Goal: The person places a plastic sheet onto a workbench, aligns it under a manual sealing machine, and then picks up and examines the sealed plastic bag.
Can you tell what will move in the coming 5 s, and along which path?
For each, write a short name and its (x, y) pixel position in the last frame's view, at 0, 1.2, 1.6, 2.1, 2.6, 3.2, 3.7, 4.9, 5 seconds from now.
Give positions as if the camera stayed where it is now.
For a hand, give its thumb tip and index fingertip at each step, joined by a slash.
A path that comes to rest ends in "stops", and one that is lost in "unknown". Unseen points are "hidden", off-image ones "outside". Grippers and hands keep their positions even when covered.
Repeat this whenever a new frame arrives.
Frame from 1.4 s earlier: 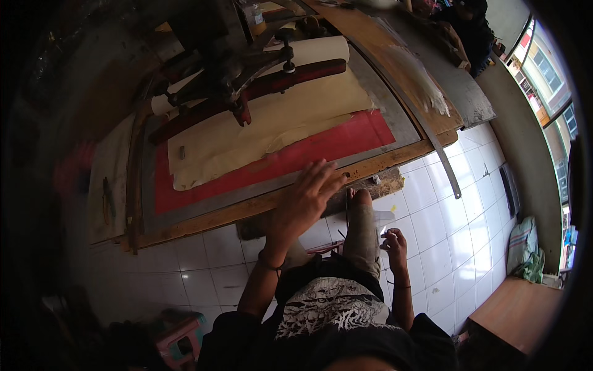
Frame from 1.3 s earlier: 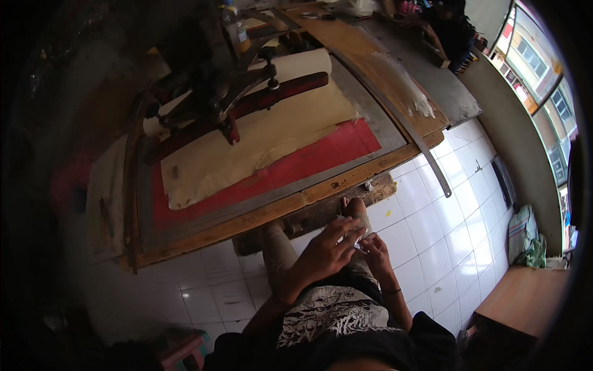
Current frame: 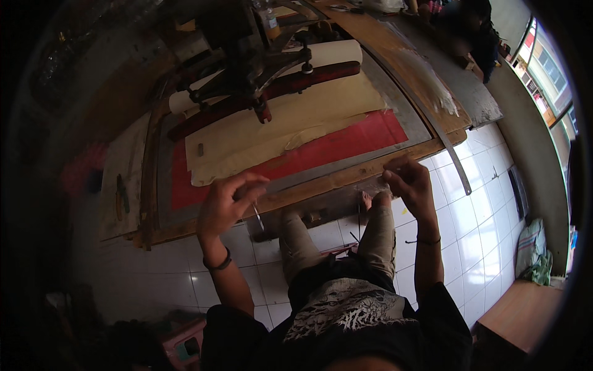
clear plastic bag: (322, 197) (295, 139) (287, 133) (287, 135) (286, 139) (286, 143) (285, 135) stops
left hand: (263, 190)/(265, 184) (259, 147)/(245, 121) (245, 136)/(230, 118) (237, 147)/(224, 129) (225, 156)/(223, 136) (226, 160)/(229, 141) (229, 156)/(231, 140) (236, 161)/(233, 148) (236, 170)/(233, 159)
right hand: (384, 173)/(384, 170) (338, 117)/(329, 101) (333, 107)/(327, 92) (335, 104)/(329, 93) (346, 94)/(349, 93) (340, 109)/(336, 103) (342, 106)/(336, 100) (364, 128)/(360, 117) (370, 135)/(370, 129)

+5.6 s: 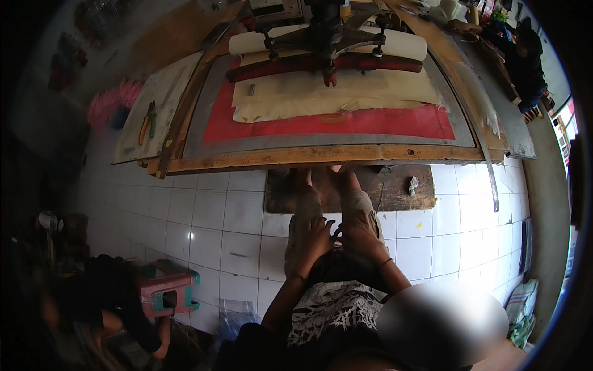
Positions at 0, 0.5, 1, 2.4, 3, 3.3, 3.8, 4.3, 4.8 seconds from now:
left hand: (334, 235)/(332, 221) (334, 234)/(334, 224) (335, 234)/(335, 224) (330, 236)/(327, 224) (346, 231)/(349, 226) (302, 111)/(301, 97) (306, 109)/(301, 89) stops
right hand: (339, 240)/(338, 232) (335, 234)/(336, 230) (334, 233)/(335, 227) (429, 158)/(443, 156) (429, 159)/(446, 153) (427, 158)/(443, 153) (433, 169)/(442, 163) stops

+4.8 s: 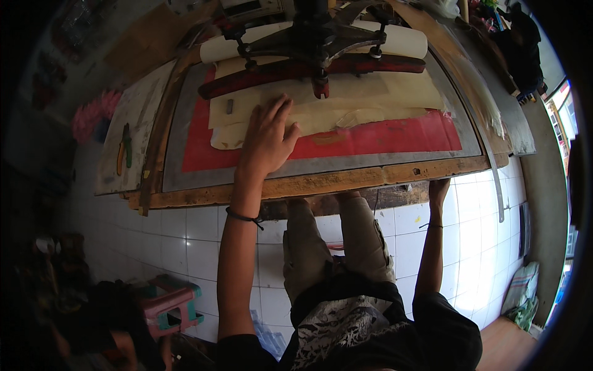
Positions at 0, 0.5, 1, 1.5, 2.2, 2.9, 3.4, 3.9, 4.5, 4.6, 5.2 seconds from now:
left hand: (294, 124)/(288, 101) (316, 221)/(323, 221) (326, 254)/(327, 249) (324, 255)/(325, 249) (323, 256)/(324, 251) (324, 255)/(325, 251) (324, 256)/(325, 251) (324, 255)/(325, 250) (285, 118)/(280, 97) (287, 118)/(280, 96) (289, 124)/(281, 98)
right hand: (432, 169)/(441, 163) (428, 163)/(440, 156) (426, 160)/(443, 153) (424, 159)/(443, 152) (425, 158)/(443, 151) (424, 162)/(444, 154) (424, 163)/(442, 154) (427, 164)/(442, 155) (385, 121)/(380, 99) (383, 121)/(379, 97) (371, 121)/(368, 92)

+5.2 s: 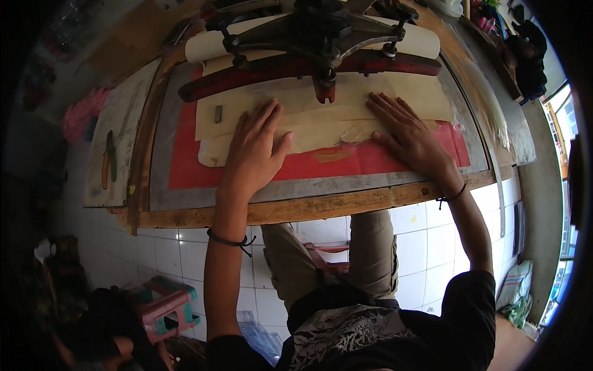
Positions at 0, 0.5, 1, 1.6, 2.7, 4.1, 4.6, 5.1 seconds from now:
clear plastic bag: (329, 123) (330, 122) (324, 121) (328, 117) (324, 118) (319, 122) (329, 137) (302, 149)
left hand: (286, 133)/(277, 103) (286, 132)/(285, 109) (278, 128)/(272, 107) (277, 124)/(269, 98) (279, 132)/(275, 116) (287, 220)/(284, 176) (240, 287)/(265, 244) (188, 266)/(224, 241)
right hand: (379, 133)/(376, 98) (384, 131)/(384, 104) (387, 137)/(383, 119) (385, 133)/(382, 106) (388, 126)/(386, 105) (458, 133)/(461, 81) (491, 189)/(495, 97) (478, 237)/(493, 113)

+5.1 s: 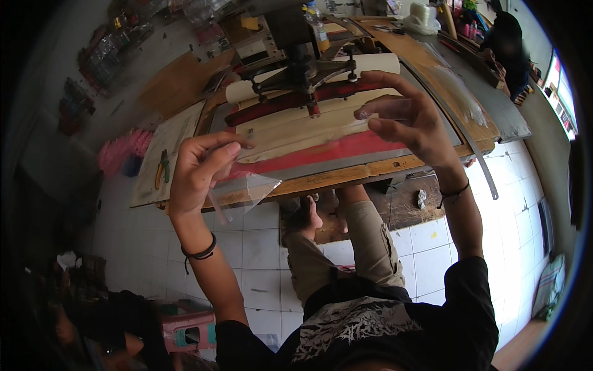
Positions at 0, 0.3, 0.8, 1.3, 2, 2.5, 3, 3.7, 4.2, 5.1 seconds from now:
clear plastic bag: (304, 148) (303, 152) (320, 139) (331, 131) (330, 136) (330, 133) (328, 137) (332, 139) (325, 132) (325, 132)
left hand: (233, 147)/(249, 146) (240, 146)/(259, 145) (262, 132)/(262, 128) (293, 127)/(288, 122) (295, 136)/(291, 120) (294, 136)/(291, 119) (295, 135)/(289, 120) (294, 135)/(294, 126) (285, 139)/(288, 132) (334, 272)/(330, 264)
right hand: (371, 129)/(361, 76) (378, 112)/(369, 70) (386, 100)/(380, 86) (375, 110)/(375, 107) (370, 123)/(368, 106) (372, 122)/(372, 105) (374, 121)/(371, 103) (377, 121)/(374, 105) (440, 177)/(437, 176) (419, 169)/(429, 161)

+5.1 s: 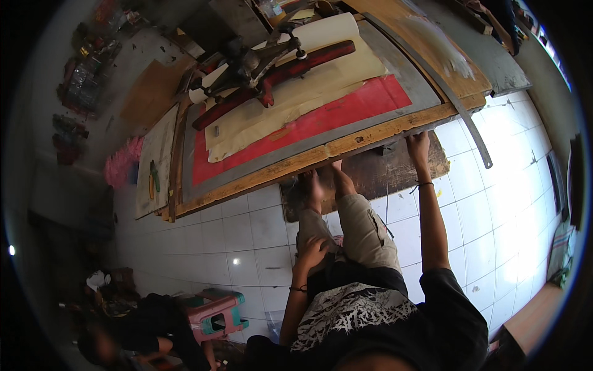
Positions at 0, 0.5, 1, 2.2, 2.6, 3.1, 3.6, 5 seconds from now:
left hand: (330, 247)/(326, 239) (334, 246)/(331, 240) (333, 246)/(331, 240) (336, 245)/(332, 239) (336, 243)/(334, 237) (338, 244)/(334, 239) (333, 243)/(331, 238) (265, 132)/(257, 114)
right hand: (404, 131)/(415, 121) (408, 127)/(420, 119) (406, 126)/(419, 115) (403, 137)/(424, 122) (403, 136)/(424, 120) (405, 136)/(426, 121) (347, 206)/(349, 190) (327, 103)/(324, 86)

